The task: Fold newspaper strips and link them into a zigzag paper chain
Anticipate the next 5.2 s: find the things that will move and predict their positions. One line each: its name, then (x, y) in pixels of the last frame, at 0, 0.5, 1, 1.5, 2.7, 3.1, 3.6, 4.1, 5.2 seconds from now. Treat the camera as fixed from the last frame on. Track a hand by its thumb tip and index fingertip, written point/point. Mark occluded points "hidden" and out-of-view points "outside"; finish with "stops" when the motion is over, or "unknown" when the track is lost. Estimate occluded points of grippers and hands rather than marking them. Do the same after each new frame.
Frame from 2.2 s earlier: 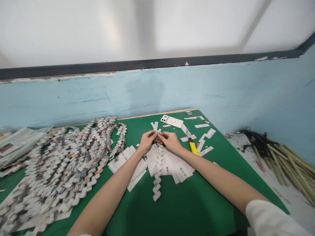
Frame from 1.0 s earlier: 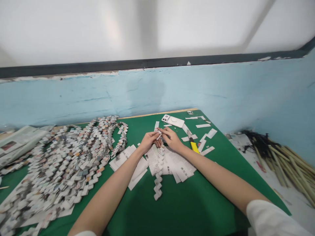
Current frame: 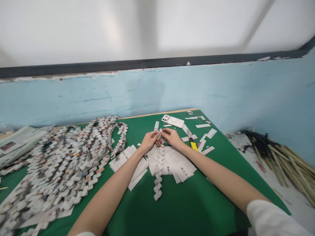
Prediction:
left hand: (162, 134)/(163, 136) (163, 135)/(162, 139) (162, 134)/(160, 139) (162, 134)/(160, 138) (161, 134)/(161, 136) (162, 134)/(161, 137) (159, 133)/(161, 132) (159, 133)/(159, 130) (152, 130)/(151, 127)
right hand: (160, 132)/(159, 132) (161, 132)/(162, 136) (162, 131)/(168, 137) (162, 130)/(165, 137) (162, 130)/(165, 136) (162, 136)/(157, 132) (160, 136)/(155, 134) (159, 136)/(159, 135) (160, 134)/(160, 138)

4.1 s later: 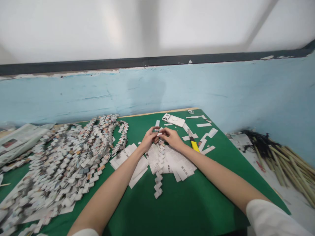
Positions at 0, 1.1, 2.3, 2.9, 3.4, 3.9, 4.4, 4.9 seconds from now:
short zigzag paper chain: (159, 170) (159, 170) (151, 165) (152, 166) (151, 168) stops
left hand: (160, 132)/(160, 128) (153, 128)/(152, 126) (157, 130)/(155, 126) (158, 131)/(157, 128) (160, 133)/(158, 129) stops

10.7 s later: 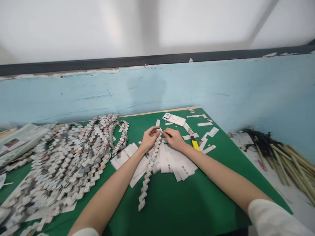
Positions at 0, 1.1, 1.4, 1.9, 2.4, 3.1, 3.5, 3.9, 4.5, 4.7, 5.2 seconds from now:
left hand: (161, 132)/(161, 129) (161, 134)/(160, 135) (160, 132)/(158, 135) (160, 131)/(158, 134) (161, 132)/(157, 135) (161, 132)/(159, 134) (162, 133)/(159, 134) (162, 133)/(159, 134) (162, 134)/(158, 135) (163, 134)/(158, 134) (164, 135)/(161, 135)
right hand: (163, 133)/(163, 137) (163, 135)/(167, 140) (164, 135)/(166, 140) (164, 135)/(162, 137) (163, 134)/(164, 137) (162, 134)/(162, 130) stops

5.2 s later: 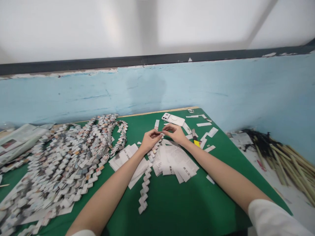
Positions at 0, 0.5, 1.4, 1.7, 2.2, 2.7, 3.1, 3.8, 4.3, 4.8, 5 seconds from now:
short zigzag paper chain: (148, 171) (146, 171) (143, 168) (144, 167) (143, 168) (144, 168) (145, 168) (147, 166) (147, 160) stops
small folded newspaper link: (162, 133) (163, 134) (164, 135) (162, 133) (163, 135) (160, 133) (160, 132) (157, 130) (147, 124) (150, 125) (150, 125)
left hand: (163, 136)/(160, 135) (163, 136)/(160, 135) (162, 137)/(159, 137) (161, 135)/(159, 135) (162, 137)/(160, 137) (161, 134)/(157, 134) (160, 133)/(156, 134) (157, 130)/(153, 131) (148, 125)/(145, 127) (150, 126)/(148, 128) (151, 126)/(148, 128)
right hand: (163, 132)/(163, 131) (163, 131)/(164, 130) (164, 133)/(163, 133) (164, 129)/(162, 131) (162, 132)/(163, 135) (161, 134)/(161, 131) (161, 133)/(162, 132) (160, 134)/(161, 137) (158, 143)/(161, 142) (160, 138)/(161, 139) (159, 139)/(158, 138)

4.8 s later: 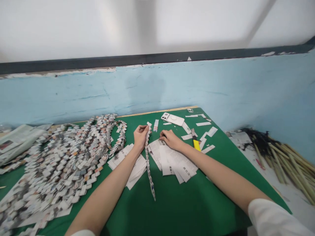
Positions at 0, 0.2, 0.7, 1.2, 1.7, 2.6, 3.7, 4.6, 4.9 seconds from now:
short zigzag paper chain: (148, 161) (148, 161) (147, 159) (149, 159) (153, 167) stops
rectangular newspaper piece: (157, 153) (156, 153) (158, 148) (160, 132) (156, 125) (159, 126) (160, 131) (159, 139) (158, 139)
left hand: (150, 126)/(147, 128) (150, 126)/(147, 128) (147, 125)/(144, 127) (150, 126)/(149, 126) (154, 129)/(151, 124) (156, 130)/(155, 128) (159, 133)/(157, 129) (162, 135)/(162, 135) (162, 135)/(160, 139)
right hand: (160, 138)/(161, 139) (159, 139)/(158, 138) (160, 135)/(162, 136) (170, 122)/(170, 124) (168, 124)/(170, 122) (166, 126)/(166, 126) (164, 126)/(164, 129) (162, 130)/(167, 137) (161, 131)/(167, 137)

